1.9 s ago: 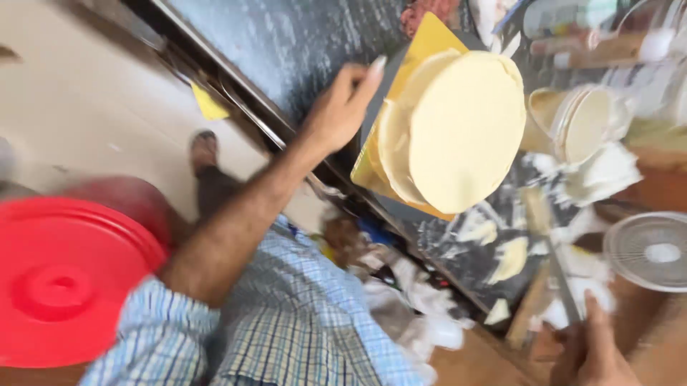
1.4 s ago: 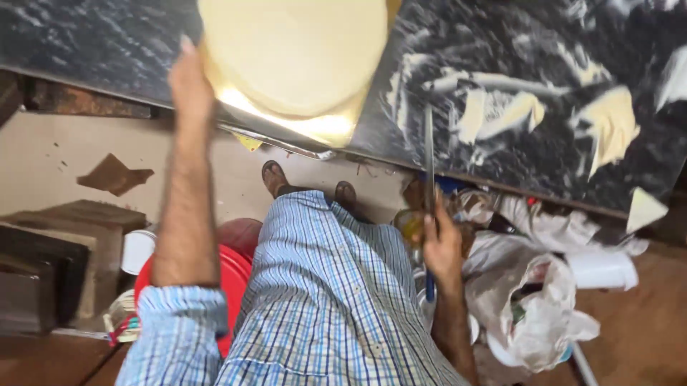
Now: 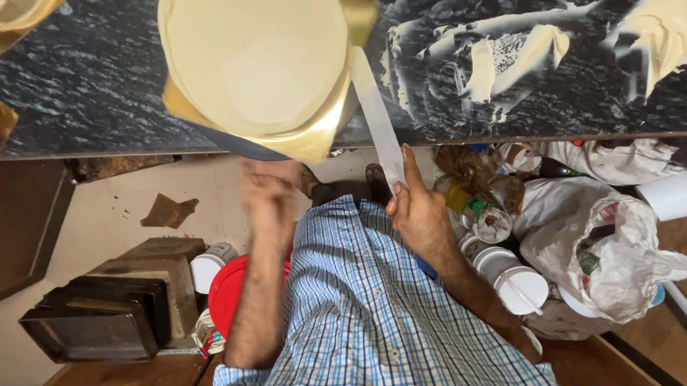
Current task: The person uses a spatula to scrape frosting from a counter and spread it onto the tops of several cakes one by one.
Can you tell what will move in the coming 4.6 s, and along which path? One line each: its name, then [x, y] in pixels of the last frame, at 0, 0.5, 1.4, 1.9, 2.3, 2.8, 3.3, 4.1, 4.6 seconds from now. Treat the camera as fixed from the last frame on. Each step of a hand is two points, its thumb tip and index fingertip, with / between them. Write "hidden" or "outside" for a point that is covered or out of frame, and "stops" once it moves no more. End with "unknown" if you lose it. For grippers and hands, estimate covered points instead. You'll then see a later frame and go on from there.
metal spatula with blue handle: [384, 139] [374, 126] [372, 133] [480, 91] [463, 116] [553, 56] hidden hidden hidden
smaller frosted cake on gold board: [255, 59] [258, 52] [264, 49] [285, 37] [278, 32] [127, 130] [145, 75] stops
larger frosted brown cake on gold board: [5, 123] [5, 123] [5, 123] [5, 123] [5, 123] [5, 123] [5, 123] outside [108, 208]
black round cake turntable: [263, 91] [276, 72] [282, 63] [266, 63] [252, 51] stops
left hand: [283, 173]/[268, 145] [301, 191]/[270, 146] [319, 207]/[296, 150] [235, 145]/[238, 140] [228, 144]/[238, 138] [112, 217]/[114, 194] [2, 187]/[43, 183] outside [53, 385]/[41, 363]
right hand: [397, 183]/[407, 146] [389, 199]/[407, 150] [379, 207]/[397, 150] [464, 173]/[478, 127] [474, 177]/[475, 139] [529, 92]/[555, 49] [483, 81]/[500, 47] [428, 45]/[435, 20] unknown

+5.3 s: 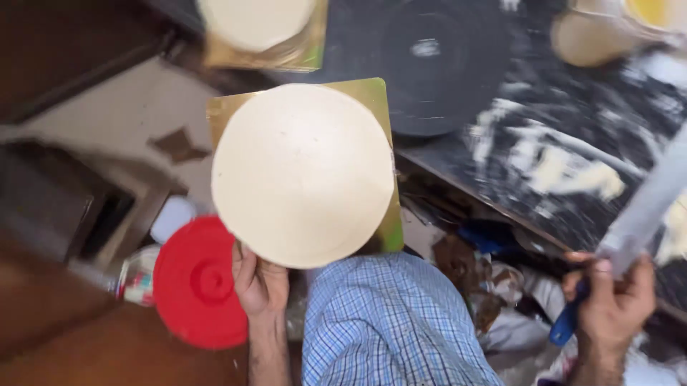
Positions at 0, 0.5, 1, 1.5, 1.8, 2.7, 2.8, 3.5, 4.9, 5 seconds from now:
metal spatula with blue handle: [633, 225] outside outside [601, 281] [594, 274] [586, 233] [566, 218] [603, 245] [605, 251] [582, 251]
larger frosted brown cake on gold board: [303, 175] [481, 99] [445, 95] [491, 93] [493, 92] [474, 90] [475, 90] [480, 83] [476, 90] [474, 98]
black round cake turntable: [425, 48] [425, 48] [462, 111] [518, 111] [521, 110] [489, 105] [487, 105] [491, 103] [479, 108] [479, 115]
left hand: [249, 244]/[245, 218] [410, 155]/[398, 129] [368, 116]/[367, 108] [400, 148]/[420, 148] [404, 143]/[416, 128] [401, 148]/[394, 130] [402, 150]/[397, 134] [398, 143]/[391, 124] [391, 147]/[389, 132] [391, 148]/[391, 134]
right hand: [599, 261]/[608, 254] outside [684, 329]/outside [584, 328]/[604, 301] [579, 312]/[597, 282] [560, 272]/[583, 260] [541, 261]/[567, 249] [537, 275]/[581, 258] [543, 287]/[570, 271] [537, 286]/[562, 271]

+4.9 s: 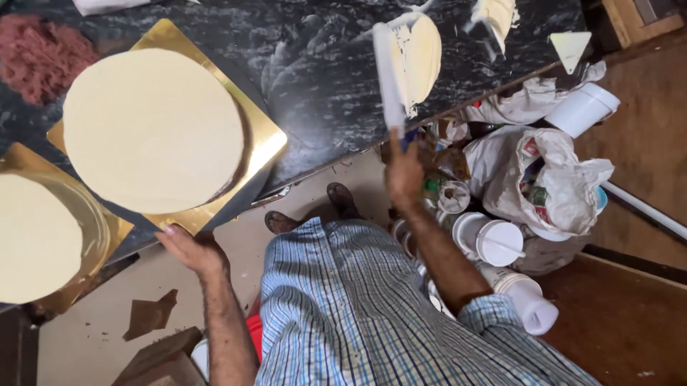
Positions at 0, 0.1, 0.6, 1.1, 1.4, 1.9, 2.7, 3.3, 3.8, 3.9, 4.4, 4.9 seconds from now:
metal spatula with blue handle: [391, 96] [381, 112] [419, 114] [431, 116] [423, 126] [153, 73] [67, 104] [310, 113] [454, 47] [444, 54] [449, 46] [443, 78]
larger frosted brown cake on gold board: [155, 131] [162, 137] [135, 122] [135, 137] [182, 99] [175, 72] [174, 62] [204, 72] [144, 130] [136, 130] [149, 118] [196, 84]
black round cake turntable: [174, 139] [182, 144] [160, 136] [155, 152] [192, 121] [166, 121] [168, 94] [194, 109] [159, 147] [151, 148] [166, 132] [184, 117]
left hand: [167, 234]/[164, 216] [168, 235]/[165, 216] [162, 222]/[154, 205] [145, 223]/[144, 206] [158, 216]/[164, 197] [163, 178]/[155, 169] [149, 148]/[146, 136] [135, 160]/[139, 150] [234, 188]/[204, 176] [228, 186]/[201, 175] [215, 189]/[188, 179] [212, 187]/[196, 185]
right hand: [392, 161]/[391, 133] [389, 164]/[387, 139] [434, 156]/[427, 139] [454, 145]/[446, 128] [445, 150]/[433, 134] [181, 86]/[139, 56] [33, 108]/[45, 96] [367, 148]/[334, 123] [477, 78]/[472, 58] [470, 88]/[465, 66] [486, 84]/[470, 67] [465, 100]/[451, 79]

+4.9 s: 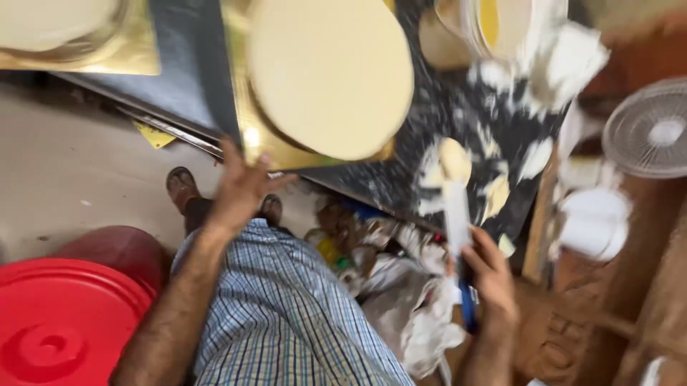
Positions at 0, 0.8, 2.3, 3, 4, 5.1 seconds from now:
metal spatula with blue handle: [458, 225] [296, 71] [481, 279] [463, 227] [480, 223] [403, 216]
larger frosted brown cake on gold board: [327, 75] [370, 74] [321, 82] [264, 60] [287, 87] [313, 80]
black round cake turntable: [290, 80] [332, 77] [310, 95] [274, 69] [288, 94] [304, 94]
left hand: [267, 153]/[232, 129] [307, 166]/[301, 153] [217, 138]/[207, 122] [186, 166]/[201, 149] [232, 147]/[207, 131] [235, 154]/[220, 136]
right hand: [463, 249]/[460, 229] [333, 50]/[306, 53] [475, 293]/[472, 280] [463, 238]/[463, 229] [471, 242]/[478, 229] [398, 235]/[396, 225]

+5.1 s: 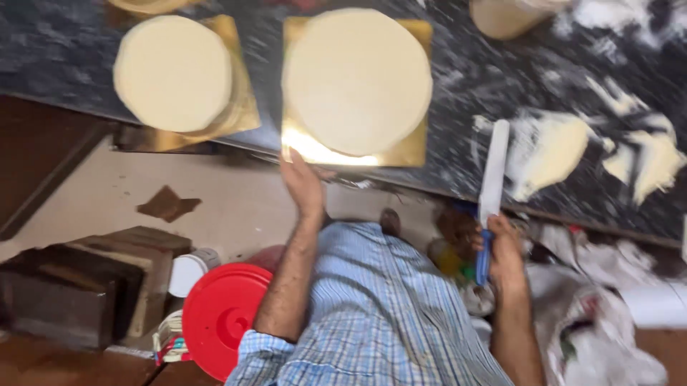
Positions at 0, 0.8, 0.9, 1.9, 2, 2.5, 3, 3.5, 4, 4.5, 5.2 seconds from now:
metal spatula with blue handle: [491, 198] [535, 223] [551, 210] [378, 80] [373, 101] [389, 95] [387, 60] [496, 156] [634, 199] [569, 225] [573, 243]
larger frosted brown cake on gold board: [356, 83] [336, 85] [355, 79] [417, 74] [417, 78] [446, 63] [444, 68] [435, 84] [379, 100] [351, 101] [376, 103]
black round cake turntable: [352, 96] [333, 100] [342, 97] [390, 80] [391, 85] [416, 82] [414, 87] [398, 103] [376, 112] [363, 111] [367, 116]
left hand: [297, 153]/[291, 143] [293, 135]/[293, 123] [300, 135]/[298, 123] [343, 106]/[358, 104] [345, 107]/[359, 106] [407, 167]/[399, 148] [398, 164]/[382, 137] [373, 153]/[357, 134] [349, 174]/[341, 156] [323, 172]/[320, 157] [328, 153]/[325, 141]
right hand: [486, 220]/[485, 210] [546, 244]/[544, 226] [561, 240]/[555, 220] [392, 58]/[383, 62] [384, 72]/[374, 81] [406, 62]/[393, 76] [412, 21]/[387, 42] [571, 173]/[525, 155] [625, 234]/[634, 219] [570, 242]/[574, 220] [582, 257]/[576, 237]

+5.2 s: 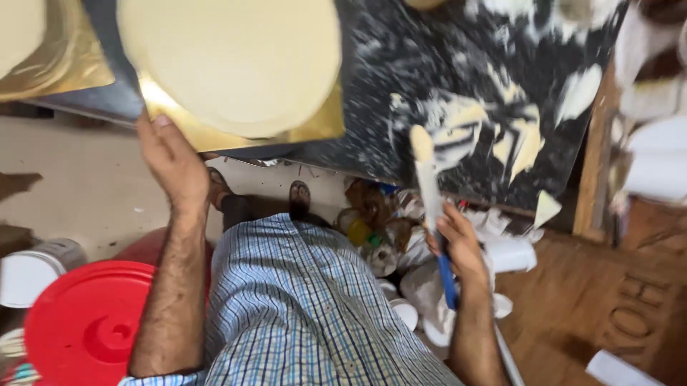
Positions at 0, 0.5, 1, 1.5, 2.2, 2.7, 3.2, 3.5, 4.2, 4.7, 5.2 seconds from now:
metal spatula with blue handle: [433, 209] [416, 61] [247, 77] [263, 99] [493, 198] [427, 176] [517, 184] [426, 186] [434, 171] [478, 188] [464, 235]
larger frosted brown cake on gold board: [231, 54] [334, 47] [315, 41] [325, 39] [290, 69] [203, 44] [206, 60] [253, 58] [264, 65] [226, 58] [269, 77]
black round cake turntable: [220, 70] [280, 69] [277, 56] [279, 53] [279, 87] [232, 64] [234, 75] [261, 78] [268, 88] [239, 84] [254, 97]
left hand: [161, 118]/[158, 100] [224, 107]/[233, 108] [214, 84]/[222, 67] [216, 66]/[234, 68] [257, 193]/[241, 177] [240, 182]/[236, 172] [205, 183]/[204, 181] [247, 180]/[239, 167] [248, 175]/[240, 168] [199, 148]/[189, 139] [234, 166]/[231, 155]
right hand: [439, 221]/[435, 204] [478, 100]/[443, 53] [254, 60]/[249, 51] [294, 98]/[262, 85] [490, 239]/[496, 205] [423, 229]/[437, 212] [505, 204]/[520, 194] [426, 211]/[431, 192] [416, 221]/[424, 203] [483, 229]/[485, 209] [473, 261]/[467, 238]

